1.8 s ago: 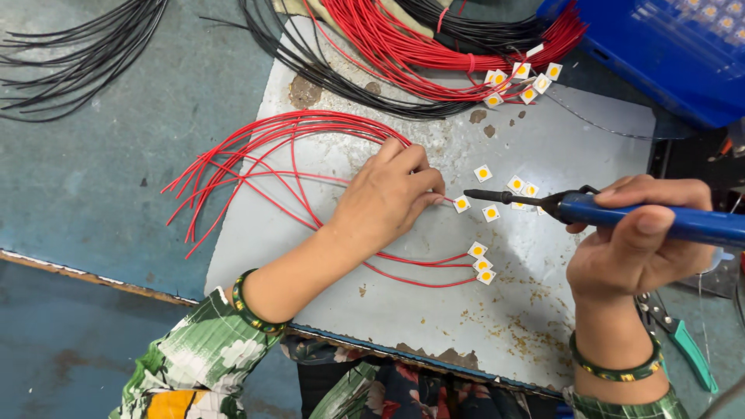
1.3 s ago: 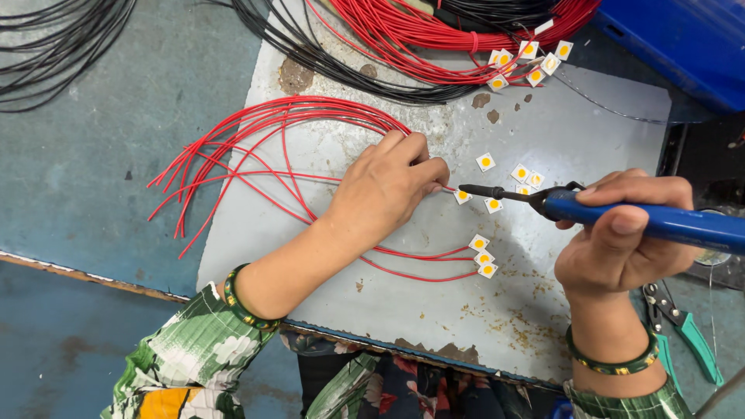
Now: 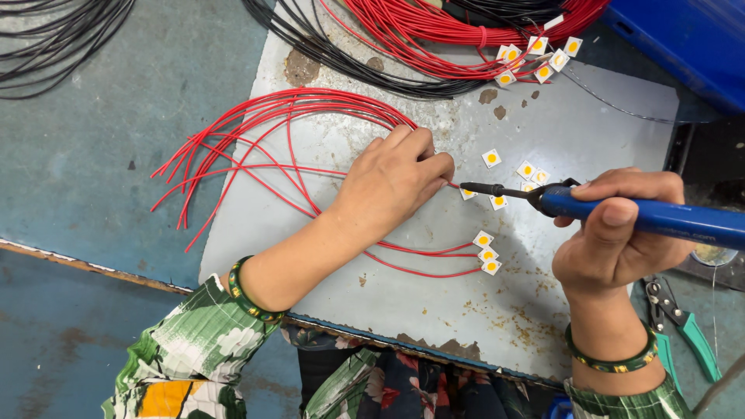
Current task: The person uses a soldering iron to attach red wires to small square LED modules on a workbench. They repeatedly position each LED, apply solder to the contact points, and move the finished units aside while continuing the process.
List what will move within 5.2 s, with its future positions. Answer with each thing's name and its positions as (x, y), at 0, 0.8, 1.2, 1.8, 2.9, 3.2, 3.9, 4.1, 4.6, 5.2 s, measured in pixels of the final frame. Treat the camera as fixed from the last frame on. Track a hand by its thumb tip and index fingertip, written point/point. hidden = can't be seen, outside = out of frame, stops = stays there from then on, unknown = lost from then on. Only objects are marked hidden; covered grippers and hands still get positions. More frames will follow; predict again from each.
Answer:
right hand: (621, 207)/(599, 189) (638, 209)/(612, 196) (620, 208)/(599, 194) (635, 214)/(612, 195) (591, 220)/(581, 200) (589, 219)/(581, 201) (603, 217)/(587, 196) (601, 218)/(586, 197) (597, 216)/(583, 197) (673, 223)/(642, 202)

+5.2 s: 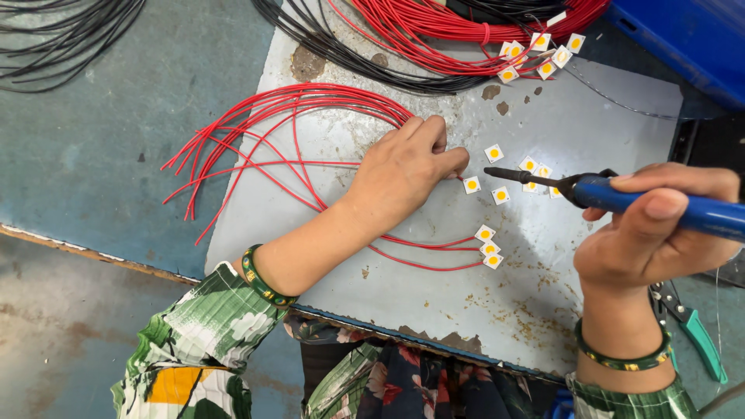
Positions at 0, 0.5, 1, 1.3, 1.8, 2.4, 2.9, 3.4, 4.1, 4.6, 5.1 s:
blue soldering iron: (617, 199) (726, 201) (723, 219) (728, 222) (734, 215) outside outside outside (741, 229) (735, 224) outside
red wire: (318, 163) (315, 154) (315, 152) (318, 153) (331, 198) hidden hidden hidden hidden hidden hidden
square LED module: (471, 185) (473, 179) (452, 208) (453, 210) (467, 222) hidden hidden hidden hidden hidden hidden
bunch of red wires with LED modules: (381, 242) (381, 242) (381, 242) (381, 242) (381, 242) (355, 199) (312, 42) hidden hidden hidden hidden
left hand: (453, 175)/(452, 171) (452, 174)/(450, 163) (416, 186)/(429, 173) (403, 184)/(415, 169) (421, 220)/(420, 200) (395, 197)/(396, 183) outside outside (466, 160)/(487, 136) (462, 196)/(511, 193) (490, 200)/(538, 189)
right hand: (679, 213)/(648, 195) outside/(737, 209) outside/(740, 232) outside/(735, 238) outside/(742, 226) outside/(742, 170) outside outside outside outside/(737, 245) outside

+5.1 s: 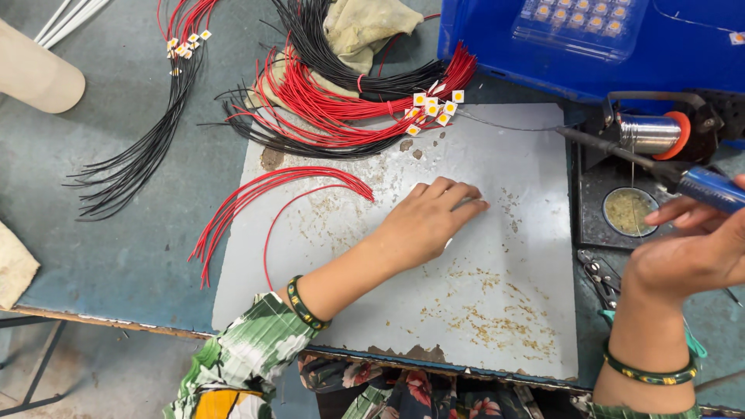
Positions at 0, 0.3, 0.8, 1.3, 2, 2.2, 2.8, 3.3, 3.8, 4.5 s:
blue soldering iron: (696, 185) (688, 191) (690, 180) (683, 175) (685, 176) (683, 177) (662, 172) (662, 175) (660, 180) (672, 190)
red wire: (282, 209) (282, 209) (282, 209) (282, 209) (282, 209) (282, 209) (282, 209) (282, 229) (240, 209) (312, 228)
square LED module: (461, 193) (461, 193) (461, 193) (461, 193) (461, 193) (450, 257) (423, 250) stops
square LED module: (475, 206) (475, 206) (475, 206) (475, 206) (444, 239) (440, 236) (427, 229) stops
square LED module: (446, 205) (446, 205) (446, 205) (446, 205) (428, 237) (425, 234) (414, 223) stops
left hand: (445, 227)/(480, 209) (431, 220)/(451, 205) (447, 225)/(466, 225) (416, 224)/(447, 217) (420, 237)/(440, 232) (437, 261)/(453, 252) (331, 200)/(328, 183) (347, 182)/(348, 175) (220, 109)/(229, 90) (419, 265)/(420, 251)
right hand: outside/(714, 194) outside/(713, 194) outside/(711, 185) outside/(703, 181) outside/(708, 176) (740, 197)/(696, 186) (716, 195)/(681, 225) (723, 199)/(663, 224) (720, 201)/(670, 201) (733, 226)/(673, 244)

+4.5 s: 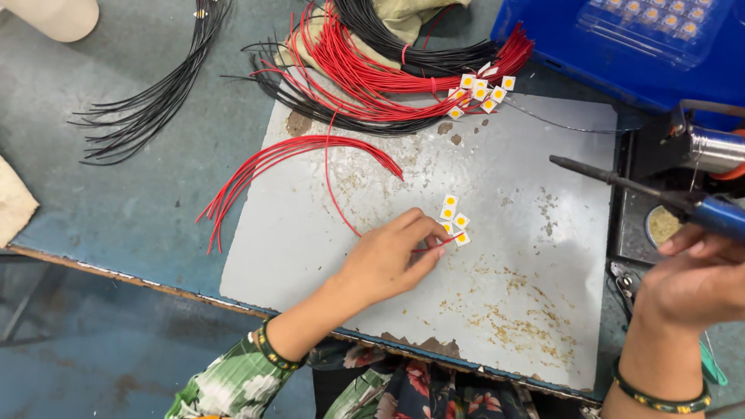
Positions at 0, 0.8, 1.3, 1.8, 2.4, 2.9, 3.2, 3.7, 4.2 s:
blue soldering iron: (708, 213) (711, 225) (704, 247) (629, 295) (585, 309) (581, 305) stops
right hand: outside/(696, 268) outside/(704, 266) outside/(741, 248) (685, 285)/(730, 283) (579, 325)/(578, 290) (573, 315)/(572, 283) (573, 314)/(573, 280) (579, 307)/(574, 279) (581, 307)/(575, 279)

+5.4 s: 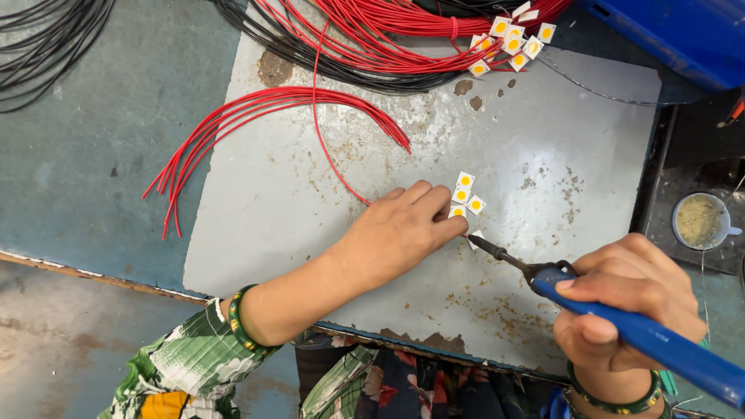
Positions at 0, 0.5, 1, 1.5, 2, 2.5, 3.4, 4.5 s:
blue soldering iron: (605, 314) (609, 311) (605, 307) (633, 282) (698, 237) (687, 223) (669, 228) (668, 232)
red wire: (335, 171) (335, 172) (334, 173) (335, 174) (305, 235) stops
square LED module: (441, 210) (441, 210) (441, 210) (441, 210) (441, 210) (441, 210) (436, 191) (455, 235)
square LED module: (476, 240) (476, 240) (476, 240) (477, 240) (473, 259) stops
left hand: (444, 239)/(456, 226) (446, 239)/(458, 226) (446, 237)/(458, 227) (447, 237)/(456, 224) (417, 206)/(424, 191) (370, 114)/(370, 114) (393, 213)/(388, 205) (408, 230)/(405, 220)
right hand: (596, 317)/(588, 274) (616, 315)/(603, 270) (596, 303)/(585, 265) (701, 310)/(689, 280) outside/(705, 255) outside/(701, 236) (744, 284)/(700, 234) outside/(709, 238)

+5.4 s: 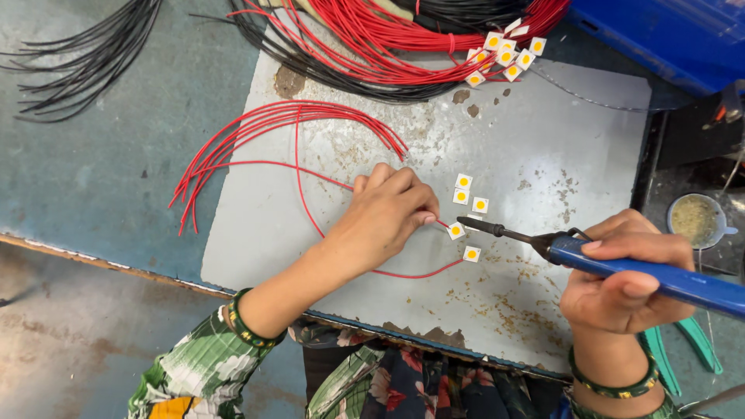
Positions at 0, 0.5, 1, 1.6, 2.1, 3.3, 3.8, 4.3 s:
blue soldering iron: (603, 264) (589, 276) (593, 275) (593, 278) (590, 278) (600, 283) (601, 285) (593, 288)
red wire: (320, 176) (318, 174) (318, 174) (318, 176) (318, 176) (315, 194) (306, 215) (304, 231)
left hand: (431, 222)/(432, 216) (432, 221)/(433, 218) (431, 222)/(431, 219) (433, 228)/(431, 223) (435, 227)/(432, 222) (430, 241)/(434, 234) (429, 250)/(427, 238) (432, 254)/(436, 241)
right hand: (639, 290)/(646, 247) (602, 298)/(611, 252) (612, 299)/(652, 266) (611, 299)/(630, 256) (607, 299)/(629, 263) (635, 312)/(675, 275) (658, 312)/(664, 272) (612, 310)/(633, 265)

